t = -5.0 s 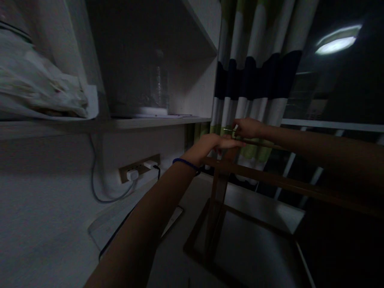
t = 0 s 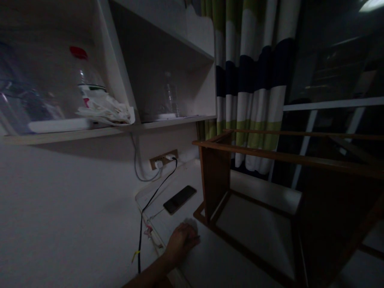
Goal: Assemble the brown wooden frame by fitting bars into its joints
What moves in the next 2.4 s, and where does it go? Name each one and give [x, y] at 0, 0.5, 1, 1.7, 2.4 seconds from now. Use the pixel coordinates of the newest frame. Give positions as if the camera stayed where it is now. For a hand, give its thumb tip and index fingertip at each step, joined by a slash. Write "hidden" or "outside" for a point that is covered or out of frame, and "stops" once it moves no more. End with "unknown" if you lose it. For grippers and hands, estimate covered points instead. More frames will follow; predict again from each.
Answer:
small metal hex key: hidden hidden hidden [338, 132] [329, 133]

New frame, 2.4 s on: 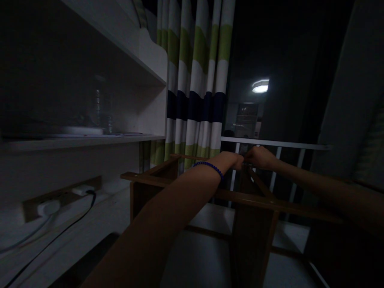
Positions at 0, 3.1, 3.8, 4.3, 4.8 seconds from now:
left hand: [236, 172]/[239, 169] [233, 172]/[234, 170] stops

